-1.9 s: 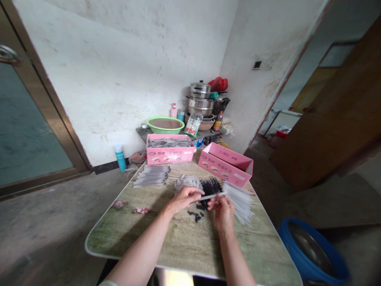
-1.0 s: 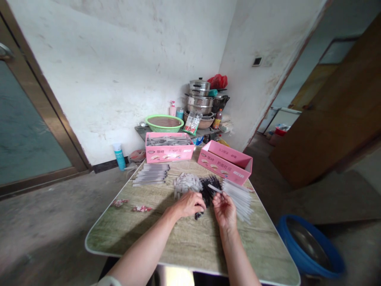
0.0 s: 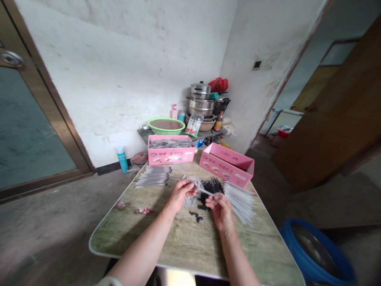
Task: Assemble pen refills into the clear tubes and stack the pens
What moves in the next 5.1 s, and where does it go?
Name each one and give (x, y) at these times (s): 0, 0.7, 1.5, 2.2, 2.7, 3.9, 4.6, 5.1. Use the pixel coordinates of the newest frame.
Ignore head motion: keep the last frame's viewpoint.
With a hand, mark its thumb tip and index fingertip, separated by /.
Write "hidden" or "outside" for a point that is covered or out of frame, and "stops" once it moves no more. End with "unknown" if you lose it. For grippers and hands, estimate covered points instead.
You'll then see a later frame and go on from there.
clear pen tube: (207, 192) (206, 192) (206, 192) (207, 193) (208, 193) (210, 191) (203, 197) (199, 197)
right hand: (214, 197)/(215, 196) (213, 196)/(215, 195) (213, 197)/(215, 195) (215, 194)/(213, 202) (214, 194)/(213, 202) (218, 194)/(219, 196) (204, 199)/(200, 199) (202, 201)/(200, 205)

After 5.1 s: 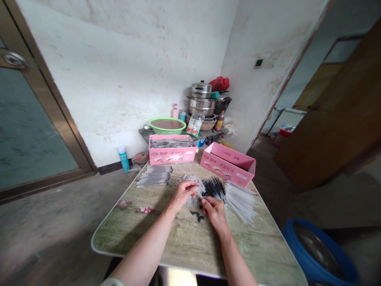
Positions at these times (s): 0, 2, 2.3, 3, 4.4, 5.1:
clear pen tube: (200, 197) (141, 171) hidden hidden hidden hidden
clear pen tube: hidden hidden hidden (230, 227) (209, 200) (216, 199)
left hand: (199, 187)/(200, 187) (144, 179)/(144, 174) (165, 176)/(167, 172) (184, 183)/(188, 181) (196, 183)/(196, 185) (190, 180)/(188, 181)
right hand: (203, 200)/(201, 205) (218, 194)/(214, 203) unknown

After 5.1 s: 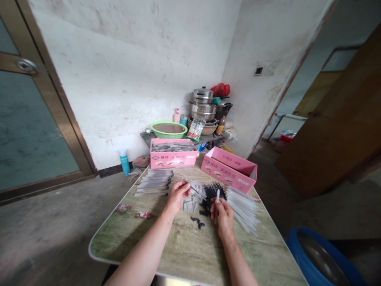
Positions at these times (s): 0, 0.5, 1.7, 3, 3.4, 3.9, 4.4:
clear pen tube: (217, 205) (223, 211) (225, 201) (224, 203) (222, 203) (215, 201) (213, 201)
black pen refill: (195, 191) (197, 191) (211, 200) hidden hidden hidden hidden
small black pen tip: hidden hidden hidden (203, 220) (207, 208) (205, 200) (203, 200)
left hand: (191, 184)/(189, 186) (192, 185)/(190, 186) (204, 204)/(207, 204) (204, 228)/(206, 224) (208, 211)/(207, 211) (206, 201)/(203, 200) (206, 201)/(202, 200)
right hand: (217, 199)/(212, 202) (226, 199)/(221, 204) (228, 199)/(225, 203) (227, 201)/(226, 201) (227, 201)/(226, 201) (222, 201)/(220, 201) (221, 201)/(219, 201)

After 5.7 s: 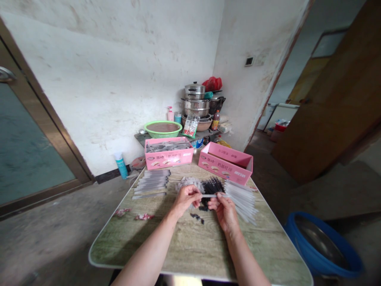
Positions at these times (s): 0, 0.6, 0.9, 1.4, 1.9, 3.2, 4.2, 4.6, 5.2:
clear pen tube: (210, 195) (209, 196) (209, 196) (209, 196) (209, 195) (209, 196) (212, 199) (214, 200) (199, 200)
left hand: (203, 194)/(200, 195) (201, 192)/(199, 199) (202, 193)/(199, 196) (202, 194)/(199, 192) (203, 197)/(200, 194) (203, 195)/(200, 200) (197, 202)/(198, 199) (200, 206)/(202, 203) (195, 187)/(194, 187)
right hand: (217, 195)/(216, 195) (217, 194)/(216, 195) (217, 195)/(216, 195) (217, 194)/(216, 195) (217, 195)/(216, 195) (217, 194)/(216, 195) (219, 193)/(218, 200) (215, 195)/(212, 198) (201, 203)/(205, 216)

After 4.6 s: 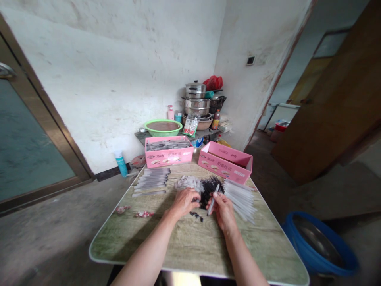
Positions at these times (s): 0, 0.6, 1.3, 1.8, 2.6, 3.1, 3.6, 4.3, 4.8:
clear pen tube: (214, 199) (198, 198) (199, 198) (202, 200) (137, 174) hidden hidden hidden hidden
clear pen tube: hidden hidden hidden hidden hidden hidden (231, 202) (219, 201) (222, 201)
left hand: (200, 204)/(202, 202) (194, 186)/(194, 186) (199, 190)/(197, 191) (201, 191)/(199, 191) (137, 180)/(137, 177) (149, 179)/(149, 174) (176, 181)/(180, 178) (196, 193)/(199, 193) (194, 191)/(198, 192)
right hand: (214, 194)/(212, 197) (201, 201)/(204, 214) (202, 201)/(199, 209) (206, 200)/(201, 210) (205, 198)/(199, 205) (224, 193)/(218, 195) (232, 205)/(233, 203) (224, 195)/(224, 201) (226, 194)/(225, 201)

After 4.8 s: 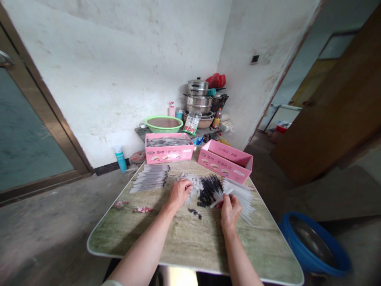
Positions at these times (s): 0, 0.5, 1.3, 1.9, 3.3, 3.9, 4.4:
clear pen tube: (221, 199) (223, 198) (223, 198) (223, 193) (215, 193) stops
black pen refill: hidden hidden (208, 205) (190, 182) (205, 193) hidden hidden
left hand: (193, 189)/(197, 190) (208, 201)/(216, 202) (209, 211)/(211, 207) (190, 179)/(190, 177) (203, 192)/(201, 189) (205, 195)/(205, 192) (205, 193)/(205, 192)
right hand: (225, 193)/(224, 199) (229, 194)/(228, 200) (228, 194)/(227, 200) (227, 193)/(227, 196) (221, 193)/(221, 193) stops

